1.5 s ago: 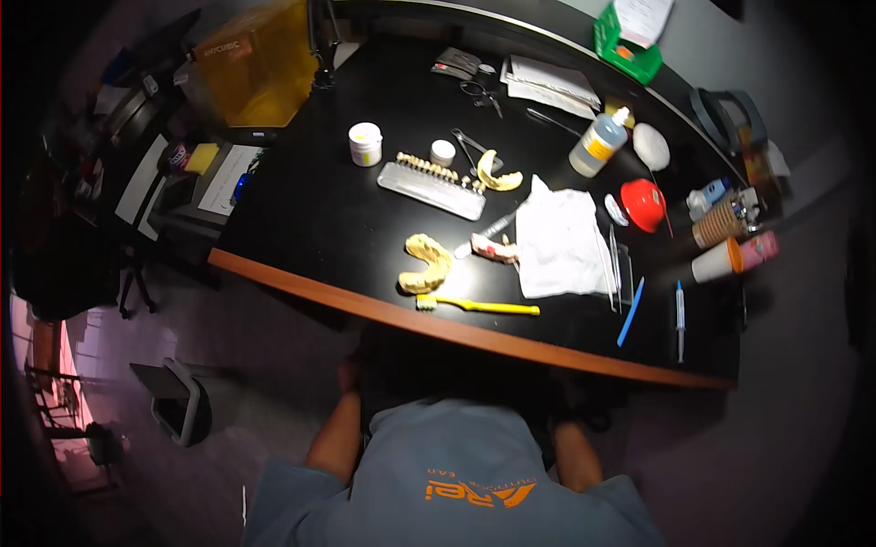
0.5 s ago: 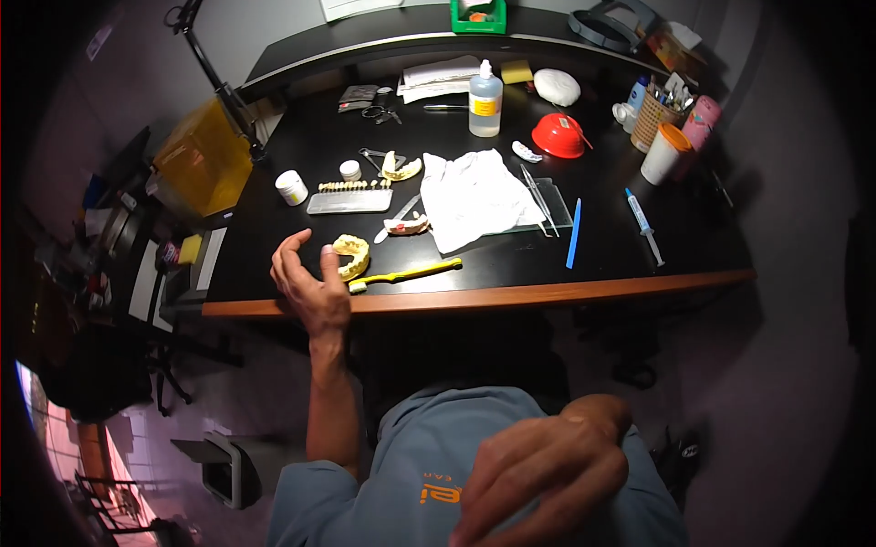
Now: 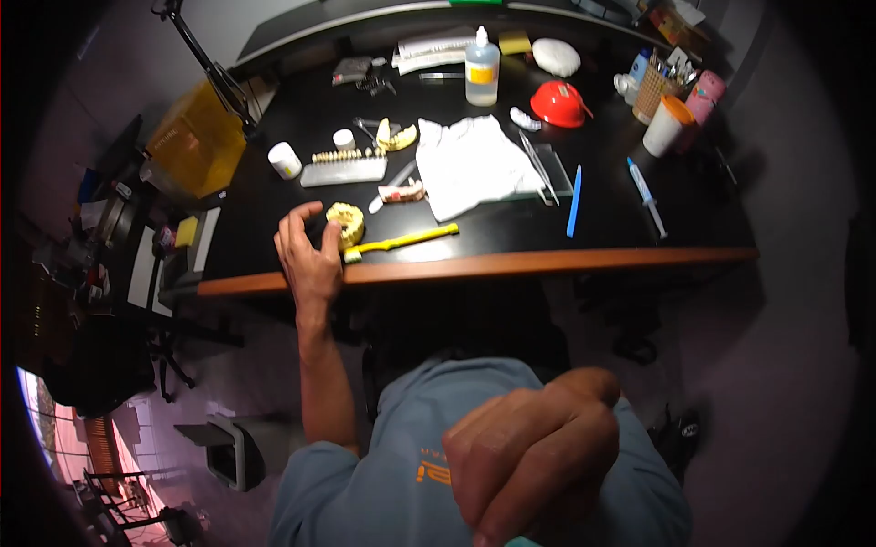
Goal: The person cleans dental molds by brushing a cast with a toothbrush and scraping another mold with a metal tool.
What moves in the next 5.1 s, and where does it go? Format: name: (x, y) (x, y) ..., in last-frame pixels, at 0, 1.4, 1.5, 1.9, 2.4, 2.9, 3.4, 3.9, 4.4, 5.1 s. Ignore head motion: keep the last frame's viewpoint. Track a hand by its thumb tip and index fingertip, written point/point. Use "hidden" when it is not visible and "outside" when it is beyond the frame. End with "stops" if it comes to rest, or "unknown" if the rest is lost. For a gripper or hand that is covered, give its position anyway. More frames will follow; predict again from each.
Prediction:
yellow horseshoe-shaped dental cast: (350, 222) (359, 224) (360, 223) (362, 228) (352, 229) (357, 233) (382, 225) (377, 232) (381, 234) (389, 244)
yellow toothbrush: (402, 241) (425, 246) (429, 244) (437, 238) (440, 230) (444, 237) (464, 212) (452, 230) (448, 225) (446, 233)
left hand: (331, 223)/(316, 209) (356, 249)/(357, 206) (360, 250)/(356, 204) (370, 256)/(358, 206) (386, 245)/(349, 219) (352, 242)/(358, 210) (376, 231)/(381, 213) (387, 240)/(388, 216) (394, 274)/(396, 206) (411, 284)/(397, 212)
right hand: (516, 546)/(478, 534) (464, 245)/(466, 238) (465, 246)/(467, 239) (467, 243)/(474, 236) (459, 233)/(458, 229) (469, 238)/(469, 229) (480, 218)/(476, 210) (468, 229)/(465, 220) (466, 226)/(463, 218) (458, 239)/(456, 232)

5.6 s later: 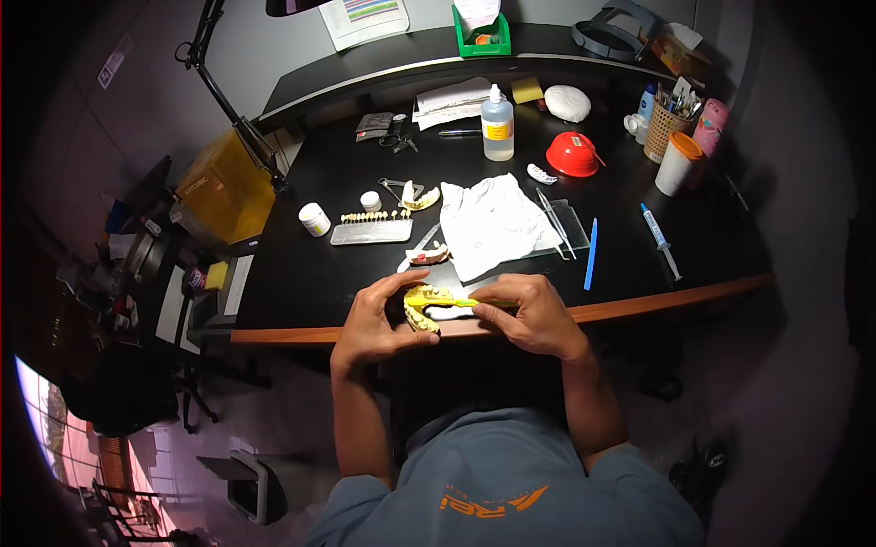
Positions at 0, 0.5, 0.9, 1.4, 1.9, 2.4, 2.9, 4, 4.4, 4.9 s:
yellow toothbrush: (465, 304) (470, 295) (469, 291) (469, 294) (468, 294) (468, 294) (475, 290) stops
right hand: (477, 306)/(475, 297) (477, 302)/(477, 293) (479, 300)/(479, 291) (481, 299)/(481, 291) (481, 297)/(481, 291) (482, 299)/(483, 290) (488, 292)/(490, 286) stops

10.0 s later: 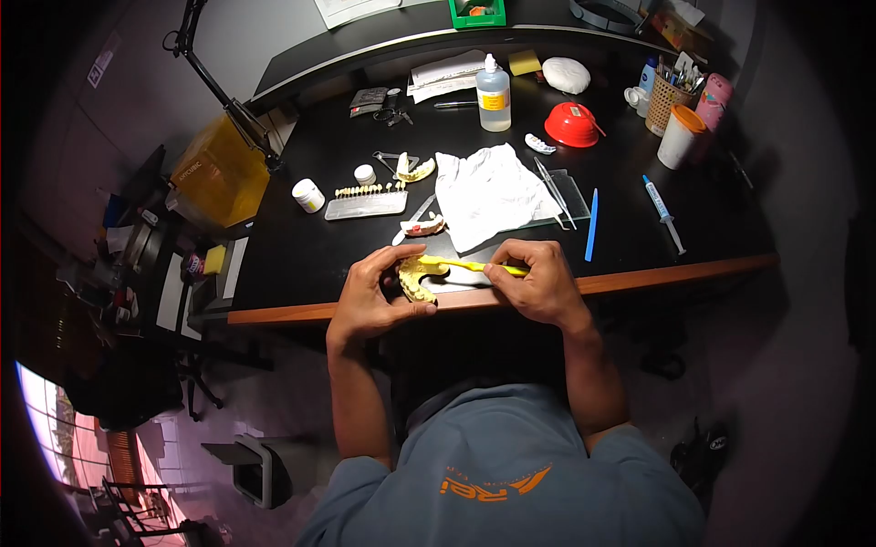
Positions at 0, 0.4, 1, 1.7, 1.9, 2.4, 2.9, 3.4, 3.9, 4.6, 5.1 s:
right hand: (487, 263)/(494, 266) (488, 262)/(494, 265) (486, 263)/(494, 265) (476, 269)/(480, 267) (474, 275)/(476, 271) (482, 281)/(487, 278) (474, 275)/(477, 269) (483, 265)/(488, 263) (487, 271)/(491, 268) (485, 262)/(490, 262) (486, 259)/(491, 258)

